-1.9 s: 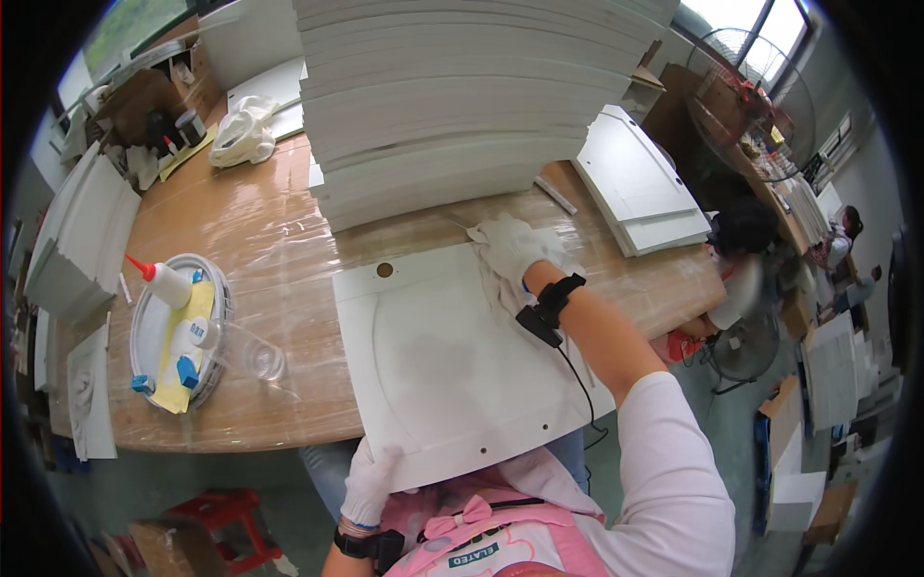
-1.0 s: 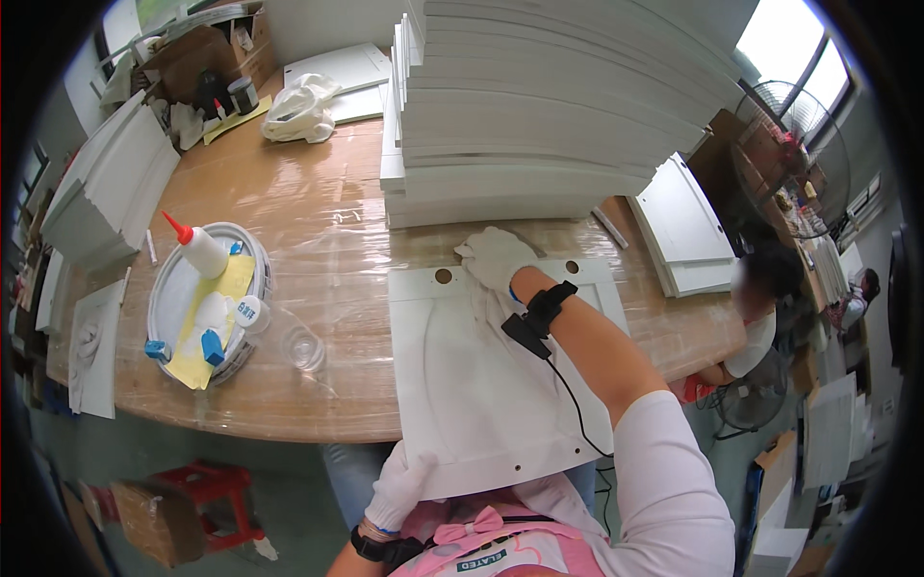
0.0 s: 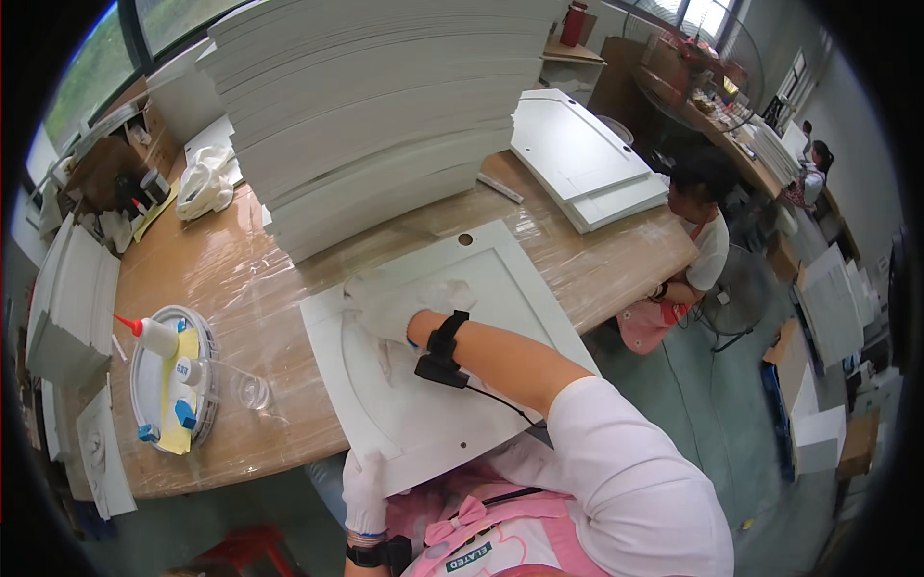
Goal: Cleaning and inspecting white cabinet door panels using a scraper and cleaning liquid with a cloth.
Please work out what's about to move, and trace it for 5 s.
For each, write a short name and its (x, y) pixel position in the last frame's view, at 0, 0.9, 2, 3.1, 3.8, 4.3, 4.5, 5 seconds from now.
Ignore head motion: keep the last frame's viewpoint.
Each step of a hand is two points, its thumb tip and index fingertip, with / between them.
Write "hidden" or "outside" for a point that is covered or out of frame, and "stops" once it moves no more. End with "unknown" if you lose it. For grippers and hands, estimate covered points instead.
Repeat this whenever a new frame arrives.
white cabinet door panel: (448, 361) (420, 354) (421, 342) (421, 342) hidden hidden hidden (452, 314)
white cleaning cloth: (383, 317) (570, 268) (592, 269) stops
small blue scraper: (185, 414) (185, 414) (183, 409) (509, 413) (624, 336) (624, 341) (641, 351) (666, 357)
left hand: (372, 450)/(375, 440) (318, 452)/(327, 446) (188, 400)/(172, 420) (502, 428)/(497, 402) (649, 386)/(642, 365) (616, 403)/(610, 375) (595, 389)/(590, 360) (527, 383)/(503, 365)
right hand: (358, 309)/(356, 299) (576, 256)/(581, 233) (623, 307)/(620, 285) (503, 453)/(485, 420) (600, 387)/(585, 373) (625, 364)/(608, 355) (638, 365)/(630, 360) (664, 373)/(657, 363)

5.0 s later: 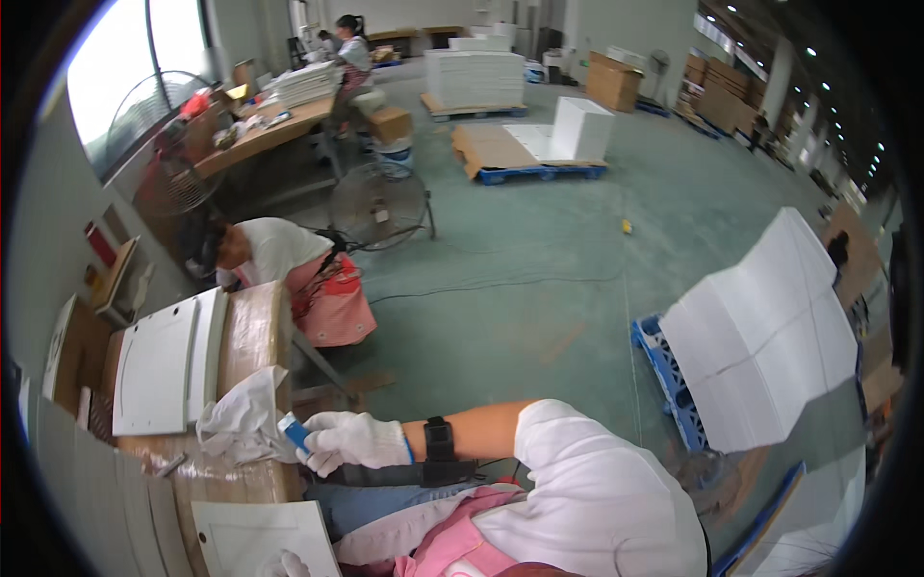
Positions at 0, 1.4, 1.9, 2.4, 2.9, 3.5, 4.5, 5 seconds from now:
white cabinet door panel: (264, 545) (313, 576) (318, 574) (317, 571) (316, 573) (316, 571) (301, 570) (300, 565)
small blue scraper: (296, 433) (326, 469) (331, 474) (320, 484) (313, 488) (312, 495) (310, 470) (321, 478)
left hand: (283, 564)/(275, 565) outside outside outside outside outside outside outside
right hand: (309, 441)/(302, 441) (332, 466)/(315, 456) (324, 465)/(315, 454) (334, 482)/(306, 474) (327, 486)/(298, 481) (324, 490)/(295, 495) (313, 478)/(293, 461) (312, 474)/(301, 459)

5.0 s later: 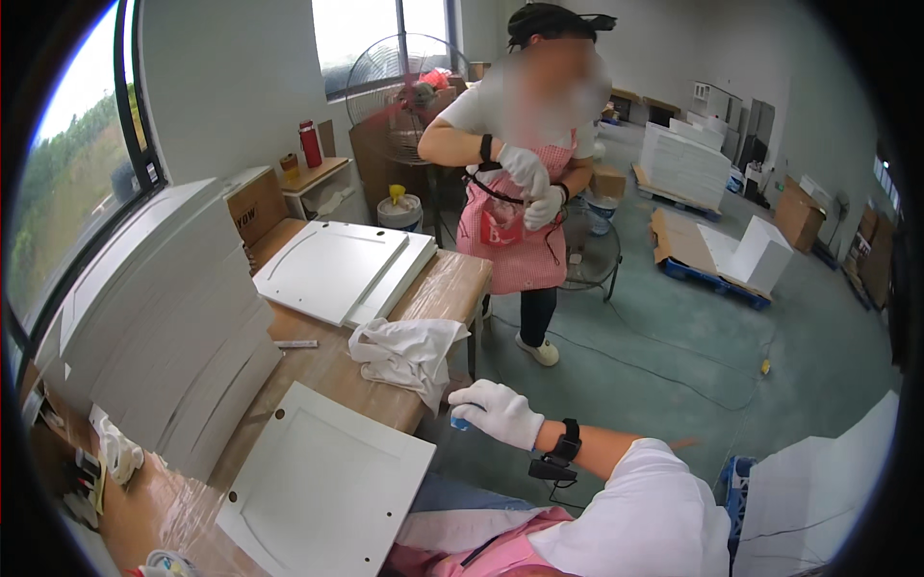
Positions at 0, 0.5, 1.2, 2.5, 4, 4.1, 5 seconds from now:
small blue scraper: (461, 421) (441, 418) (435, 432) hidden (420, 394) (419, 394) (362, 457)
right hand: (457, 412)/(453, 397) (449, 425)/(435, 398) (444, 436)/(421, 417) unknown

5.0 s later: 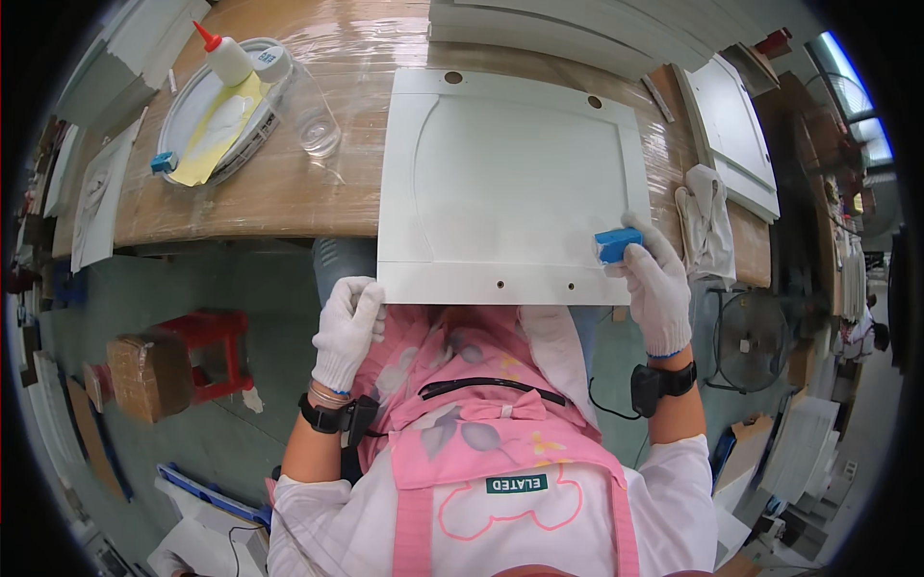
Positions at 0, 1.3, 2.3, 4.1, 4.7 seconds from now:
white cabinet door panel: (513, 190) (484, 178) (485, 178) (487, 178) (500, 179)
small blue scraper: (618, 244) (443, 232) (438, 237) (439, 241) (441, 232)
left hand: (374, 283)/(374, 289) (393, 296)/(397, 311) stops
right hand: (631, 246)/(625, 219) (463, 248)/(433, 215) (459, 248)/(429, 222) (460, 254)/(432, 227) (459, 248)/(433, 217)

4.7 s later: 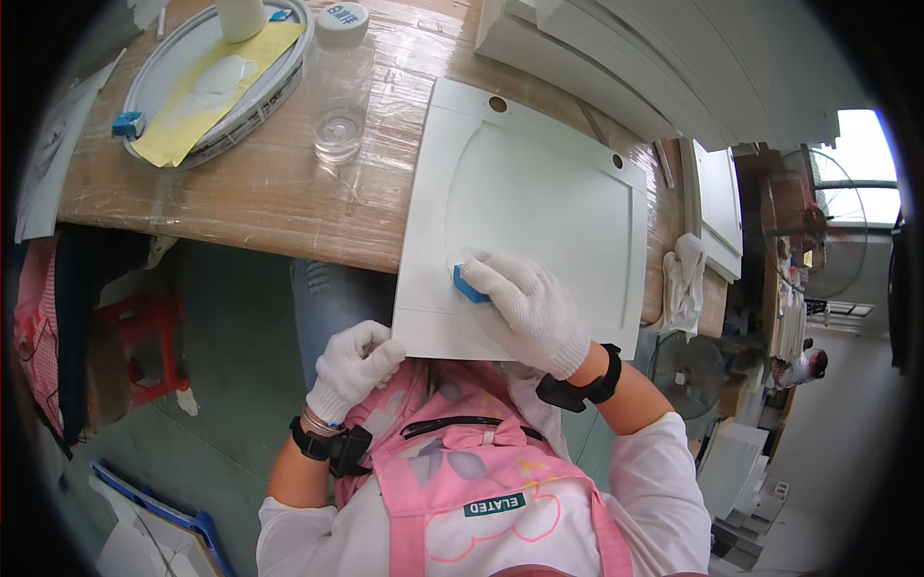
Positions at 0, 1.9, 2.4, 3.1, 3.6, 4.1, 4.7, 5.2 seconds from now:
small blue scraper: (472, 281) (502, 115) (502, 115) (499, 115) (498, 116) (499, 113) (466, 218) (435, 322)
right hand: (485, 300)/(471, 266) (513, 99)/(503, 100) (515, 99)/(502, 103) (512, 99)/(498, 103) (509, 100)/(494, 105) (510, 99)/(497, 103) (491, 185)/(437, 207) (447, 375)/(409, 336)

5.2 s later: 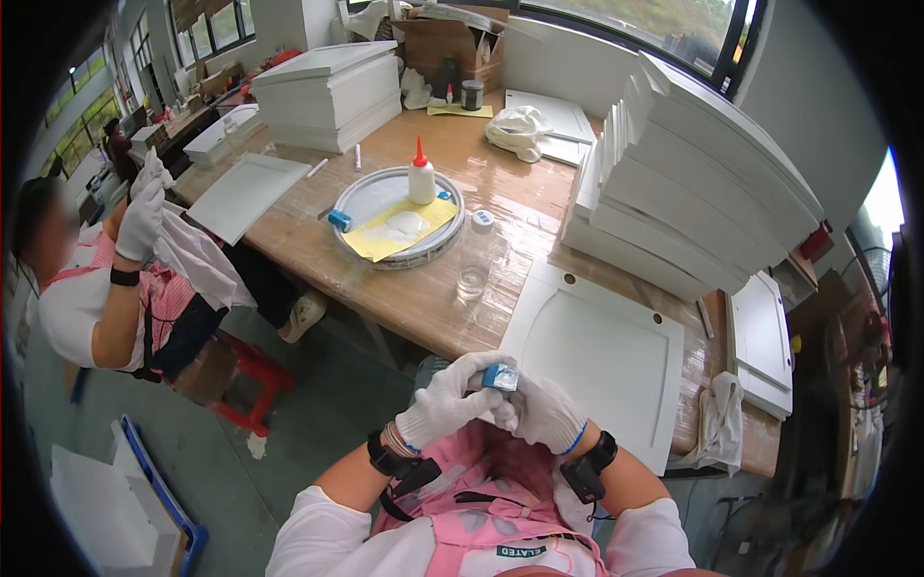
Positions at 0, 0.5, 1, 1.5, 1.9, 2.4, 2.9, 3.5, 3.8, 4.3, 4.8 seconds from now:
white cabinet door panel: (592, 368) (592, 368) (592, 368) (592, 368) (592, 368) (592, 368) (592, 368) (587, 382) (592, 378) (627, 411) (728, 454)
small blue scraper: (501, 376) (503, 370) (464, 318) (463, 311) (528, 203) (447, 206) (445, 206) (445, 206) (445, 206) (445, 206) hidden
left hand: (497, 394)/(503, 359) (495, 383)/(500, 364) (467, 333)/(475, 325) (462, 328)/(476, 316) (406, 344)/(410, 331) (393, 383)/(399, 376) (412, 381)/(419, 380) (464, 392)/(479, 392) (466, 386)/(478, 382) (483, 381)/(496, 376) (615, 382)/(618, 365)
right hand: (501, 418)/(485, 383) (513, 364)/(491, 381) (495, 355)/(476, 356) (471, 337)/(471, 315) (540, 213)/(541, 213) (461, 214)/(463, 209) (532, 242)/(531, 242) (725, 448)/(716, 451) (673, 446)/(661, 449) (686, 482)/(669, 477) (745, 550)/(738, 531)

